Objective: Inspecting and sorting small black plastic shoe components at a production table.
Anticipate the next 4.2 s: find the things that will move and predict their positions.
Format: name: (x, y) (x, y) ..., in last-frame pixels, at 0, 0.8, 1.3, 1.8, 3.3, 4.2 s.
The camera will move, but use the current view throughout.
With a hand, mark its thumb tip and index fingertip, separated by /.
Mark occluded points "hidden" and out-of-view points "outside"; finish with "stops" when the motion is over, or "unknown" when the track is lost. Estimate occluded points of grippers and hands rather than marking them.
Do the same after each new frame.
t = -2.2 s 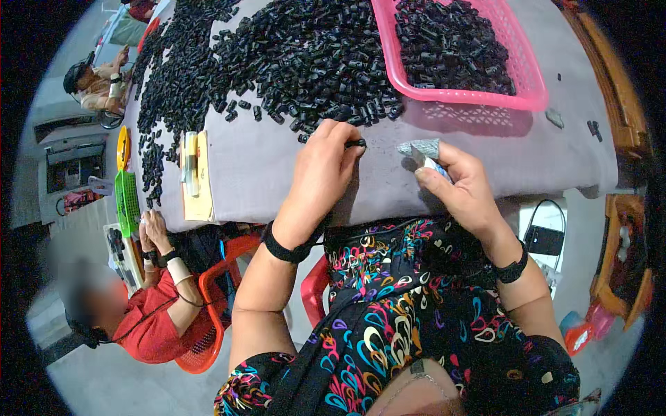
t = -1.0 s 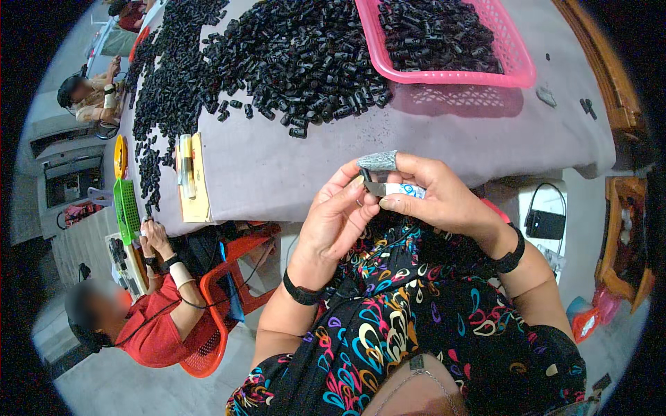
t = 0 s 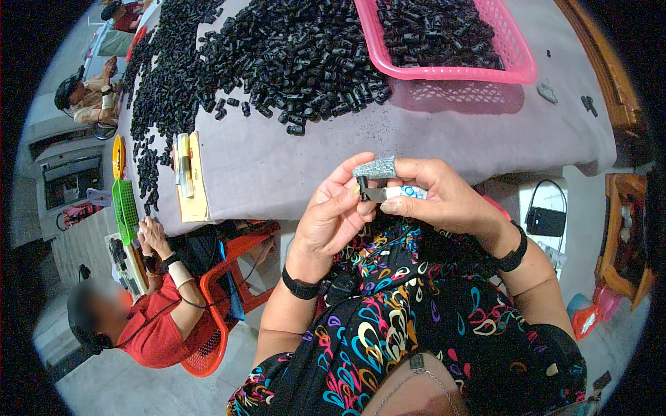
small blade with white and blue wrapped handle: (395, 193) (399, 191) (398, 194) (403, 175) (410, 158) (410, 160)
small black plastic component: (296, 130) (296, 130) (296, 130) (296, 130) hidden (311, 141)
left hand: (354, 189)/(369, 153) (360, 189)/(374, 155) (356, 188)/(373, 153) (348, 185)/(366, 158) (317, 42)/(315, 21) (307, 147)/(308, 136)
right hand: (389, 208)/(367, 178) (391, 205)/(373, 185) (388, 209)/(369, 185) (392, 183)/(376, 168) (400, 170)/(387, 153) (401, 171)/(390, 153)

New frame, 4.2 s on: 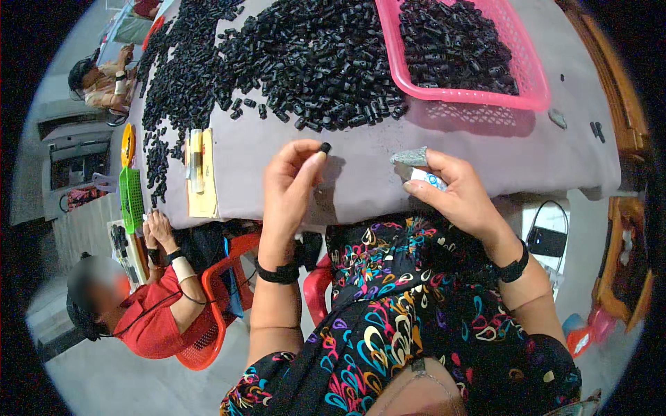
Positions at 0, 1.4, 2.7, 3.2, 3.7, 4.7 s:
small blade with white and blue wrapped handle: (420, 177) (419, 177) (403, 206) (404, 206) (408, 200) (405, 211)
small black plastic component: (325, 150) (385, 197) (377, 190) (374, 195) stops
left hand: (320, 155)/(322, 144) (377, 192)/(390, 179) (366, 183)/(372, 167) (366, 187)/(373, 167) (368, 195)/(372, 163) (368, 194)/(368, 161)
right hand: (411, 187)/(401, 168) (407, 188)/(398, 168) (397, 216)/(387, 191) (398, 216)/(383, 195) (400, 215)/(382, 191) (400, 224)/(384, 197)

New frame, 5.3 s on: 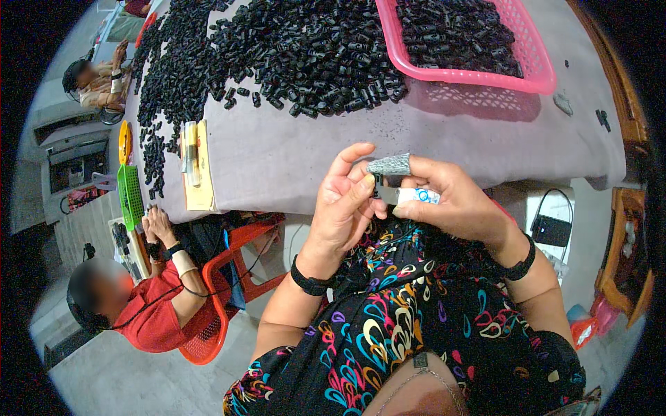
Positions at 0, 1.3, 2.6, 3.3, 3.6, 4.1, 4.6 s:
small blade with white and blue wrapped handle: (408, 196) (407, 199) (419, 150) (420, 154) (418, 154) (421, 158) (418, 172)
small black plastic component: hidden hidden hidden (352, 104) (354, 103) (350, 128) (365, 157)
left hand: (370, 181)/(368, 145) (363, 182)/(373, 147) (309, 126)/(308, 113) (340, 118)/(342, 103) (356, 109)/(353, 96) (348, 136)/(350, 120) (353, 154)/(365, 142)
right hand: (400, 211)/(384, 184) (402, 216)/(384, 194) (409, 159)/(403, 146) (410, 163)/(406, 152) (409, 164)/(401, 150) (411, 169)/(401, 150) (410, 184)/(396, 152)

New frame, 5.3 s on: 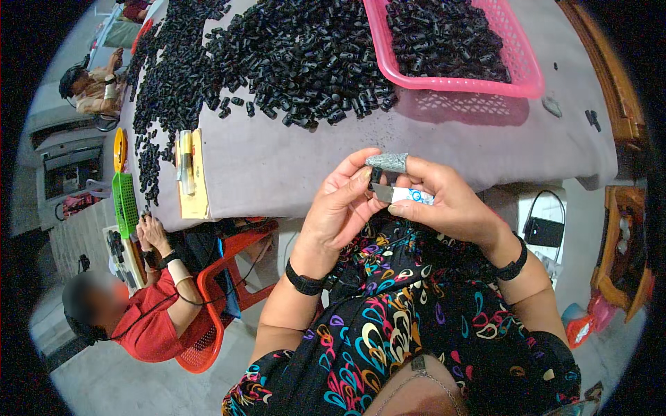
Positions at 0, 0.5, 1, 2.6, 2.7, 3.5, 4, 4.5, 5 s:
small blade with white and blue wrapped handle: (403, 194) (402, 196) (402, 196) (404, 197) (404, 196) (407, 176) (414, 161) (415, 162) (403, 162)
small black plastic component: (375, 178) (374, 182) (374, 183) (375, 185) (376, 185) (376, 181) (364, 174) (353, 161) hidden
left hand: (363, 173)/(375, 151) (364, 179)/(374, 153) (364, 179)/(372, 153) (366, 183)/(370, 155) (366, 184)/(371, 156) (367, 178)/(376, 151) (351, 174)/(360, 155) (337, 152)/(353, 137) (345, 58)/(340, 34)
right hand: (396, 207)/(381, 174) (396, 204)/(380, 178) (396, 208)/(379, 180) (399, 206)/(381, 184) (399, 204)/(382, 184) (399, 187)/(385, 175) (406, 169)/(394, 155) (405, 172)/(397, 165) (393, 173)/(388, 163)

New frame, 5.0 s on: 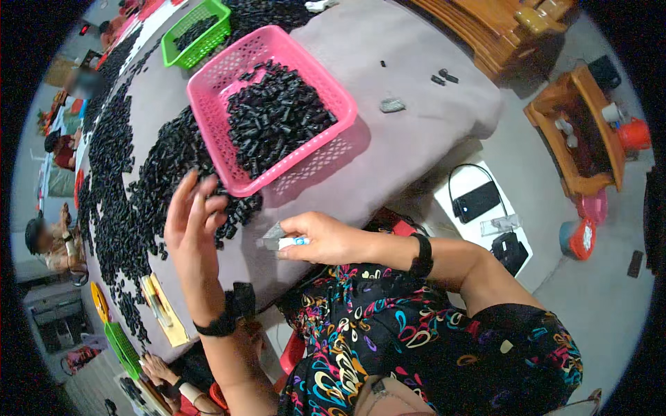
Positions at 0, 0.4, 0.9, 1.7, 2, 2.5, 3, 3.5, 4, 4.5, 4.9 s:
small blade with white and blue wrapped handle: (286, 242) (283, 245) (285, 246) (290, 267) (289, 268) (291, 269) (291, 261) (291, 270) (286, 248) stops
small black plastic component: hidden (219, 239) (226, 235) (268, 263) (272, 267) (274, 268) (277, 271) (276, 269) (263, 264) stops
left hand: (200, 200)/(194, 178) (224, 243)/(215, 232) (228, 238)/(220, 233) (256, 266)/(260, 246) (260, 267)/(264, 244) (262, 268)/(265, 244) (266, 273)/(268, 246) (265, 269)/(267, 241) (254, 266)/(259, 248) (251, 269)/(255, 252) (256, 269)/(259, 247)
right hand: (280, 256)/(278, 249) (279, 258)/(282, 251) (280, 261)/(281, 253) (289, 278)/(269, 259) (290, 282)/(269, 265) (291, 281)/(270, 266) (291, 277)/(276, 267) (290, 283)/(272, 269) (283, 256)/(271, 249) (285, 262)/(274, 254) (285, 263)/(275, 256)

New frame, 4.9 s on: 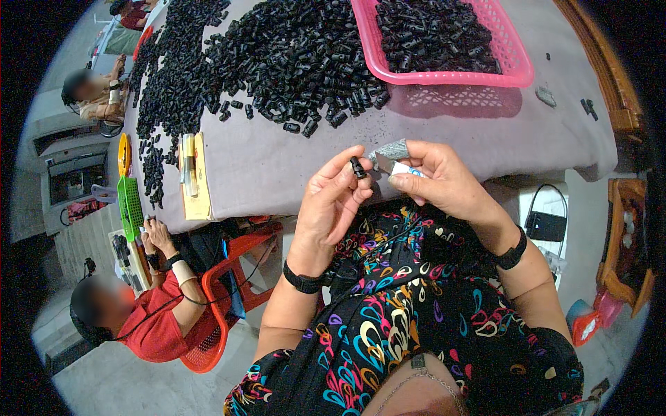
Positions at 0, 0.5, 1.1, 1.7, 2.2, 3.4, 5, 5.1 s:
small blade with white and blue wrapped handle: (399, 168) (393, 191) (394, 191) (398, 180) (414, 136) (397, 179) (399, 165) (399, 166)
small black plastic component: (358, 167) (366, 177) (368, 177) (364, 169) (323, 49) hidden hidden hidden
small black plastic component: (309, 128) (309, 128) (309, 128) (309, 128) (309, 128) (359, 169) (355, 176) (357, 177)
left hand: (348, 169)/(358, 147) (357, 169)/(367, 146) (357, 168)/(369, 149) (350, 159)/(362, 140) (312, 71)/(316, 54) (349, 167)/(361, 151) (341, 173)/(356, 158) (343, 172)/(356, 157)
right hand: (394, 178)/(380, 166) (387, 204)/(366, 170) (388, 203)/(365, 172) (391, 189)/(371, 167) (407, 147)/(398, 131) (391, 189)/(374, 160) (393, 174)/(380, 162) (394, 175)/(380, 165)

